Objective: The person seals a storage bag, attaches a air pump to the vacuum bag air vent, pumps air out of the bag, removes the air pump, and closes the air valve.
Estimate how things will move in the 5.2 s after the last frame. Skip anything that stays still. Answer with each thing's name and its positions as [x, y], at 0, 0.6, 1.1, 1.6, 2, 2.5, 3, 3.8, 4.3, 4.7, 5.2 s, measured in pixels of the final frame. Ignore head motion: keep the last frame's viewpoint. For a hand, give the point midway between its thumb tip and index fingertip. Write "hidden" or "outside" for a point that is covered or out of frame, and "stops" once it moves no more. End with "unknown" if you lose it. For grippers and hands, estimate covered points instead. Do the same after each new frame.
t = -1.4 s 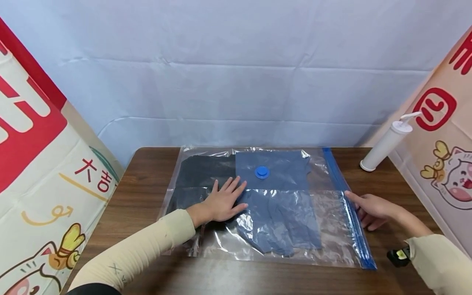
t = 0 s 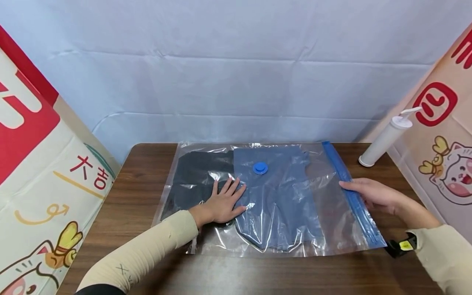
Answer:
clear vacuum storage bag with blue zipper and clothes inside: [260, 197] [254, 197] [241, 197] [238, 196] [234, 196] [237, 195] stops
left hand: [251, 196] [251, 197] [250, 196] [254, 175] [254, 187] [248, 190] [249, 189] [243, 192] stops
right hand: [345, 189] [321, 168] [296, 167] [274, 162] [266, 160] [267, 160] [252, 175] [252, 182] stops

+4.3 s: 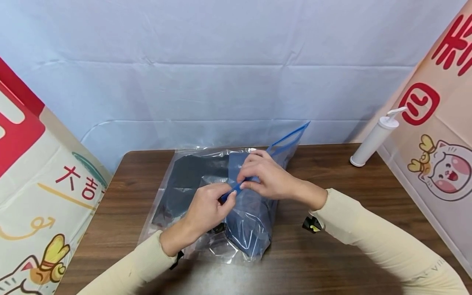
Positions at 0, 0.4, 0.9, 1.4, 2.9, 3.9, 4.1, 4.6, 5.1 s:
left hand: [236, 197] [235, 196] [236, 196] [235, 194] [238, 191] [239, 188] [240, 188] [241, 188] [244, 188]
right hand: [244, 187] [244, 185] [245, 187] [246, 185] [247, 184] [248, 183] [248, 183] [253, 181] [252, 182]

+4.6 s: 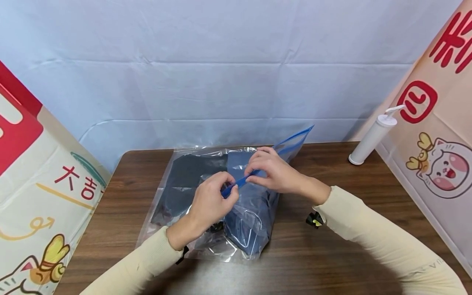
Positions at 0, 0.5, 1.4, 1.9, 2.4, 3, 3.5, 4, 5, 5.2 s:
left hand: [240, 187] [242, 186] [236, 190] [244, 183] [243, 184] [244, 183] [244, 182] [240, 184] [247, 180] [248, 180]

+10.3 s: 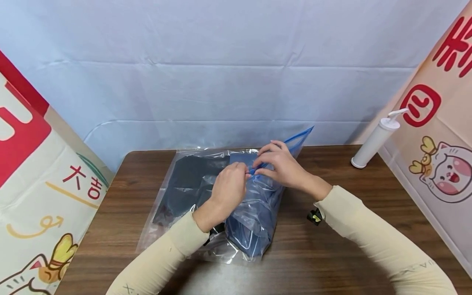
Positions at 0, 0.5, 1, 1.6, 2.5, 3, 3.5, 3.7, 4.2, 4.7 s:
left hand: [253, 175] [255, 175] [254, 174] [259, 173] [256, 174] [259, 170] stops
right hand: [260, 171] [261, 169] [261, 169] [264, 168] [265, 166] [265, 165] [268, 164] stops

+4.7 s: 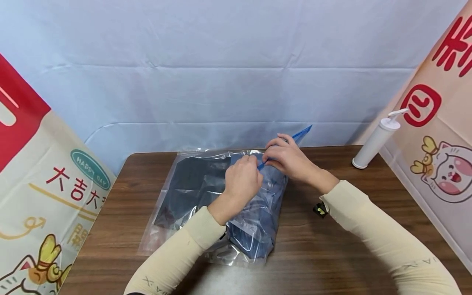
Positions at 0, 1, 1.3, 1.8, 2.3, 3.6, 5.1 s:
right hand: [270, 163] [266, 165] [266, 163] [268, 162] [271, 161] [272, 157] [276, 156]

